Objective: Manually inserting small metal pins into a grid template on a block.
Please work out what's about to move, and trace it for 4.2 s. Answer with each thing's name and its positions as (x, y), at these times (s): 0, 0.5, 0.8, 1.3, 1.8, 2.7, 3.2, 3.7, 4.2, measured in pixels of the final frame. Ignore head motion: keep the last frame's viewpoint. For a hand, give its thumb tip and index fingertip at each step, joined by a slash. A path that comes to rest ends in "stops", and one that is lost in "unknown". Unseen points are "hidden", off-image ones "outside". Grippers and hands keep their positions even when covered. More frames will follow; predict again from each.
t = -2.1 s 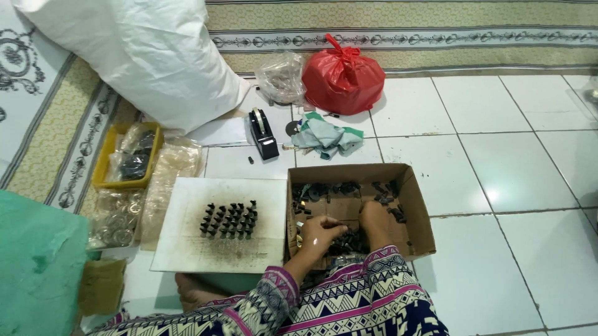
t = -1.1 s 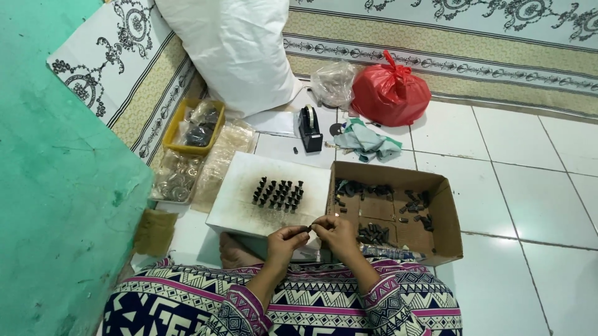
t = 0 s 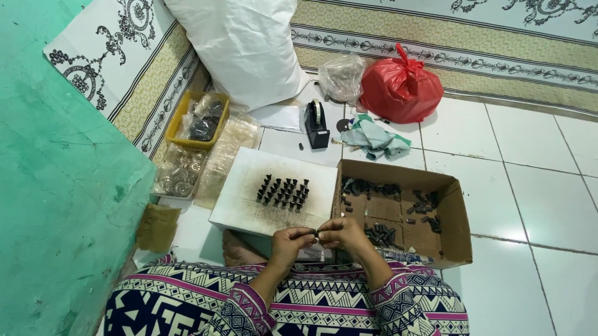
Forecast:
small dark stick tool: (310, 232) (310, 230) (309, 221) (312, 216) (314, 218) hidden hidden (383, 212) (355, 219)
small black pin piece: (318, 233) (318, 231) (317, 220) (313, 188) (324, 191) (311, 182) stops
small black pin piece: hidden hidden hidden hidden hidden hidden hidden (387, 214) (356, 217)
left hand: (312, 237)/(311, 231) (313, 234)/(312, 229) (314, 225)/(312, 219) (317, 222)/(318, 213) (317, 223)/(318, 214) (377, 224)/(374, 221) (380, 222)/(375, 216) (382, 216)/(381, 210) (356, 224)/(355, 220)
right hand: (319, 235)/(320, 230) (319, 233)/(320, 228) (318, 226)/(320, 218) (316, 191)/(317, 185) (320, 194)/(319, 185) (383, 222)/(387, 221) (383, 222)/(384, 220) (394, 213)/(394, 213) (363, 221)/(363, 220)

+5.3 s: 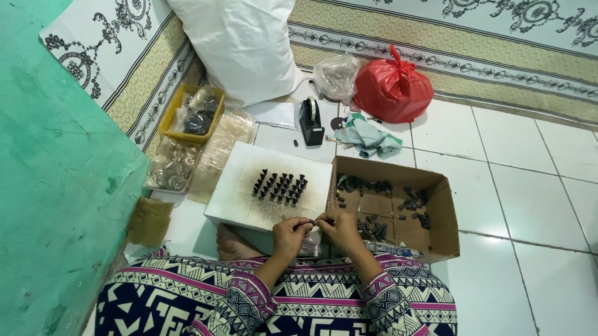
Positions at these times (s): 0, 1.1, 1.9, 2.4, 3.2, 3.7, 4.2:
small black pin piece: (314, 222) (305, 204) stops
small black pin piece: hidden hidden hidden hidden (322, 223) (315, 232) (314, 220)
left hand: (309, 226)/(310, 222) (303, 218)/(304, 217) (369, 217)/(369, 216) (376, 214)/(371, 213) (313, 231)/(314, 226) (309, 232)/(309, 229) (307, 222)/(307, 220)
right hand: (319, 223)/(317, 222) (307, 210)/(307, 202) (374, 223)/(380, 225) (382, 216)/(384, 216) (327, 225)/(324, 225) (320, 233)/(319, 232) (314, 228)/(315, 219)

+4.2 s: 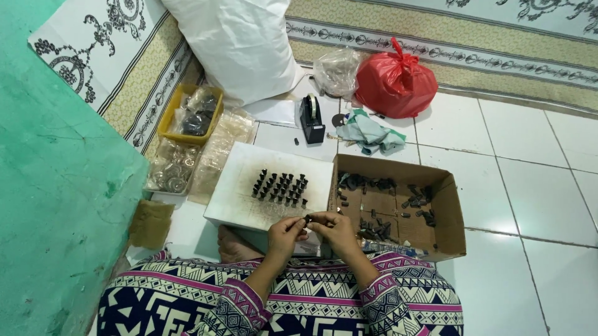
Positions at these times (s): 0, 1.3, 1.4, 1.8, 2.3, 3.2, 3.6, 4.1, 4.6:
small dark stick tool: (302, 221) (293, 219) (295, 218) (294, 221) (298, 225) (301, 220) (305, 225) (321, 225) (337, 219)
small black pin piece: (309, 219) (311, 213) (309, 213) (304, 218) (307, 223) (315, 200) (308, 202) stops
left hand: (302, 221)/(303, 219) (302, 222)/(293, 216) (301, 222)/(295, 216) (299, 223)/(296, 218) (302, 226)/(301, 220) (306, 223)/(302, 215) (310, 227)/(308, 220) (324, 230)/(324, 222) (379, 210)/(383, 206)
right hand: (308, 228)/(310, 218) (311, 217)/(313, 213) (309, 216)/(311, 211) (306, 218)/(306, 215) (309, 225)/(310, 219) (314, 203)/(316, 196) (311, 206)/(309, 201) (340, 199)/(341, 186) (384, 216)/(389, 216)

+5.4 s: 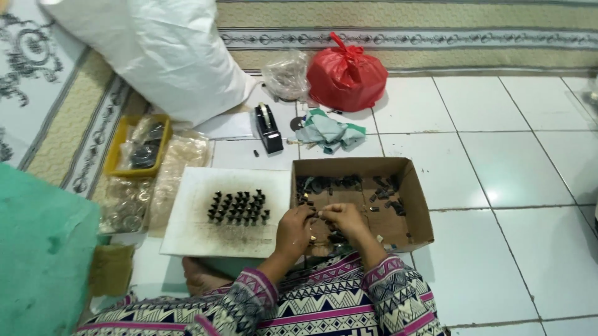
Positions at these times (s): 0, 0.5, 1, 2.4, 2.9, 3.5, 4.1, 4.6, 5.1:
small dark stick tool: (312, 216) (248, 249) (248, 250) (254, 215) hidden hidden hidden hidden (259, 255)
small black pin piece: (320, 214) (266, 236) (261, 243) (271, 208) stops
small black pin piece: hidden hidden hidden hidden hidden hidden (346, 200) (306, 221) (273, 243)
left hand: (311, 218)/(314, 215) (248, 254)/(248, 248) (252, 253)/(252, 246) (257, 215)/(261, 205) (272, 215)/(277, 207) (348, 226)/(348, 227) (350, 201)/(344, 203) (303, 232)/(304, 226) (260, 262)/(262, 252)
right hand: (322, 214)/(322, 214) (262, 242)/(264, 237) (256, 248)/(258, 245) (272, 213)/(270, 209) (293, 209)/(290, 202) (361, 218)/(366, 217) (347, 203)/(349, 201) (305, 228)/(309, 225) (274, 248)/(273, 245)

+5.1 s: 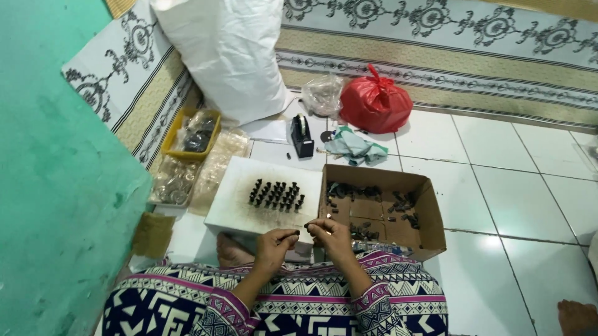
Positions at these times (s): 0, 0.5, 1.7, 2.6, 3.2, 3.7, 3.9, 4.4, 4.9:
small dark stick tool: (294, 233) (291, 235) (296, 235) hidden hidden (381, 216) (386, 216) (384, 207) (333, 216)
small black pin piece: (306, 226) (300, 235) (305, 237) (308, 195) (320, 192) (306, 193) stops
small black pin piece: hidden hidden hidden hidden hidden hidden (400, 207) (393, 205) (338, 213)
left hand: (295, 239)/(297, 232) (291, 240)/(291, 234) (297, 238)/(298, 232) (305, 189)/(309, 184) (320, 190)/(323, 183) (381, 220)/(383, 218) (386, 219)/(387, 218) (388, 211)/(385, 207) (339, 223)/(336, 217)
right hand: (310, 228)/(308, 226) (299, 236)/(299, 236) (304, 236)/(304, 234) (313, 195)/(310, 190) (326, 194)/(324, 186) (407, 212)/(405, 207) (401, 212)/(399, 208) (389, 209)/(390, 206) (343, 218)/(343, 216)

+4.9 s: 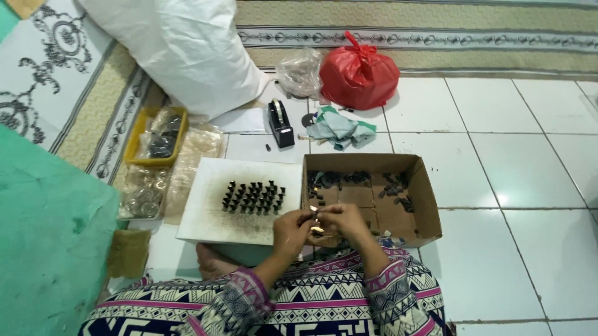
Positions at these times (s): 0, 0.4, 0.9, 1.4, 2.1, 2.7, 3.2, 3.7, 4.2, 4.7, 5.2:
small dark stick tool: (308, 217) (259, 249) (263, 241) (263, 240) (267, 247) (267, 249) (267, 214) hidden hidden hidden hidden
small black pin piece: (316, 212) (268, 248) (270, 240) (270, 238) (276, 245) (275, 247) (288, 205) (286, 187) stops
left hand: (316, 224)/(312, 217) (263, 258)/(262, 250) (266, 247)/(265, 238) (264, 246)/(264, 239) (267, 252)/(268, 245) (269, 254)/(271, 246) (271, 218)/(270, 211) (277, 186)/(280, 178) (285, 185)/(288, 177) (341, 217)/(344, 213) (353, 219)/(352, 210)
right hand: (321, 217)/(322, 213) (269, 250)/(267, 250) (268, 243)/(269, 238) (271, 240)/(271, 237) (275, 247)/(276, 244) (277, 247)/(275, 249) (288, 209)/(290, 201) (288, 187)/(288, 184) (295, 189)/(293, 182) (378, 198)/(381, 190) (364, 213)/(365, 214)

